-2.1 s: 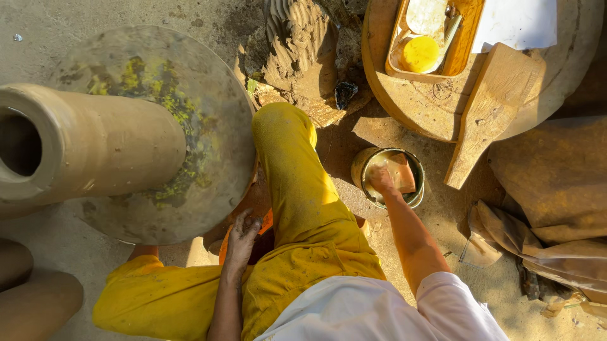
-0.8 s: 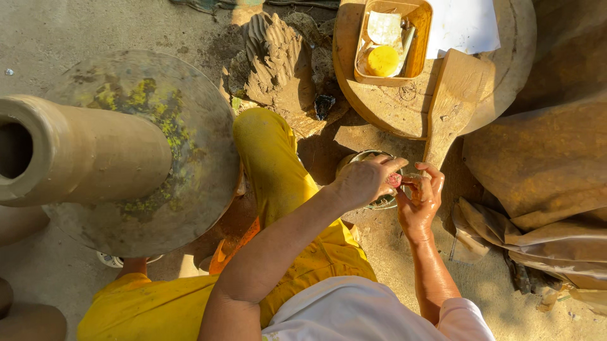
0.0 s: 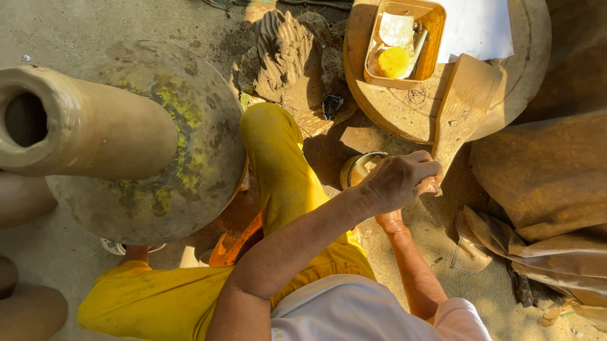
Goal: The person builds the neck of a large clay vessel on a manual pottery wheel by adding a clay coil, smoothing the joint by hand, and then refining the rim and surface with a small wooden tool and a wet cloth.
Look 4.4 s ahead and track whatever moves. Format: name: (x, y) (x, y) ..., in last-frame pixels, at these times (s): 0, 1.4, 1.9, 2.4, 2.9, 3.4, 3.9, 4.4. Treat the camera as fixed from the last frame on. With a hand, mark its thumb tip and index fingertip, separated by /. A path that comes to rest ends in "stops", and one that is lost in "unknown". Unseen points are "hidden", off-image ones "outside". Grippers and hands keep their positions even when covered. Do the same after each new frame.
red wet cloth strip: (427, 186) (270, 34) (124, 43) (14, 50) (36, 71) (42, 78) (44, 75) (37, 70)
round pottery wheel: (144, 144) (169, 153) (173, 149) (177, 147) (187, 145) (174, 152) (175, 156) (187, 148)
tall cylindrical wet clay vessel: (87, 128) (87, 141) (93, 139) (99, 140) (66, 152) (71, 151) (63, 149) (52, 143)
left hand: (426, 183)/(433, 174) (146, 208)/(131, 211) (182, 227)/(174, 240) (184, 223)/(177, 239) (143, 211)/(135, 224) (144, 218)/(140, 233) (170, 225)/(173, 238) (148, 218)/(151, 234)
right hand: (368, 192)/(370, 185) outside unknown

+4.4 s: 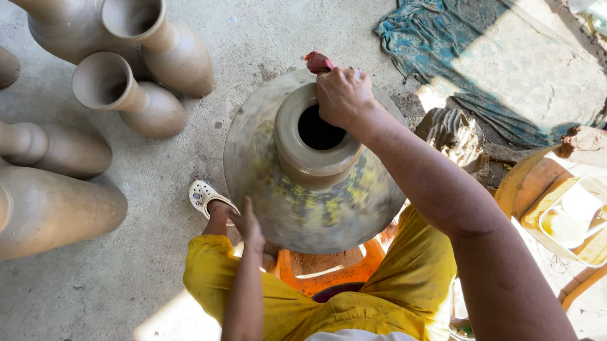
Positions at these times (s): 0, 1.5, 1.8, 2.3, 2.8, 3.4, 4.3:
left hand: (248, 199)/(229, 209) (364, 266)/(356, 252) (364, 270)/(358, 256) (253, 188)/(230, 184) (236, 188)/(215, 192) (363, 264)/(357, 253) (362, 267)/(356, 256)

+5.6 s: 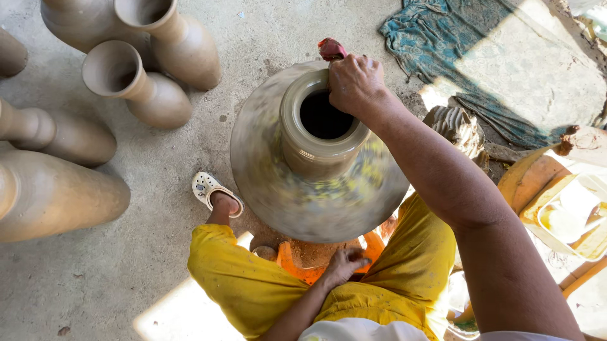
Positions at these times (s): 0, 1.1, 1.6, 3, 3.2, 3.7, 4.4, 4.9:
left hand: (364, 257)/(357, 244) (363, 262)/(356, 250) (358, 264)/(354, 248) (365, 264)/(357, 248) (364, 264)/(356, 249) (364, 264)/(358, 246) (234, 170)/(222, 175) (360, 259)/(355, 245)

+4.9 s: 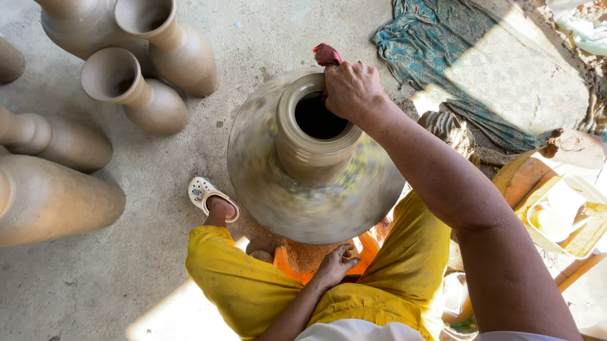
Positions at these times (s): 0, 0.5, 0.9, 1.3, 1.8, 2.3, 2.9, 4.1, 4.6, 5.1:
left hand: (356, 260)/(351, 247) (357, 264)/(351, 251) (357, 265)/(351, 251) (356, 263)/(349, 247) (230, 159)/(209, 158) (361, 258)/(358, 249) (360, 263)/(354, 252) (250, 162)/(238, 157) (356, 260)/(355, 252) (358, 264)/(352, 252)

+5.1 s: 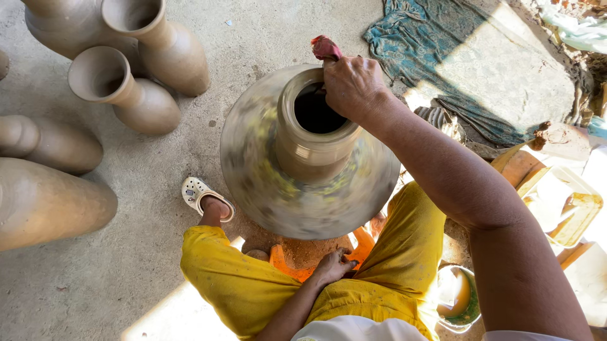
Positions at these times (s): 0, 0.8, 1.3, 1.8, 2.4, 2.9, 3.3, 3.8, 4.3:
left hand: (355, 264)/(348, 252) (357, 266)/(350, 251) (290, 199)/(288, 198) (335, 241)/(326, 235) (358, 261)/(350, 247) (359, 263)/(351, 248) (354, 260)/(349, 244) (236, 176)/(216, 190) (358, 256)/(354, 245)
right hand: (336, 83)/(342, 70) (340, 79)/(345, 68) (342, 80)/(346, 71) (339, 72)/(343, 64) (338, 74)/(343, 64) (340, 71)/(345, 60) (339, 74)/(344, 65) (343, 71)/(347, 62) (337, 69)/(341, 58)

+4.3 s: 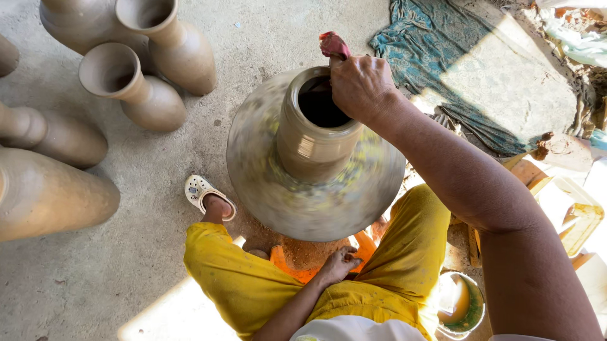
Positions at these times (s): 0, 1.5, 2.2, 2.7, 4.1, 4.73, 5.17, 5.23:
red wet cloth strip: (334, 45) (341, 38) (327, 40) (332, 35) (339, 28) (350, 36) (537, 145) (579, 169)
round pottery wheel: (316, 156) (313, 156) (315, 156) (312, 156) (314, 155) (314, 153) (289, 150) (293, 151)
left hand: (358, 259)/(355, 249) (349, 261)/(341, 248) (349, 260)/(338, 246) (348, 258)/(338, 245) (347, 259)/(335, 243) (346, 259)/(334, 242) (333, 266)/(327, 251) (332, 267)/(327, 252)
right hand: (344, 72)/(348, 61) (344, 82)/(351, 63) (343, 71)/(345, 68) (347, 71)/(348, 66) (350, 71)/(355, 65) (358, 76)/(361, 68) unknown

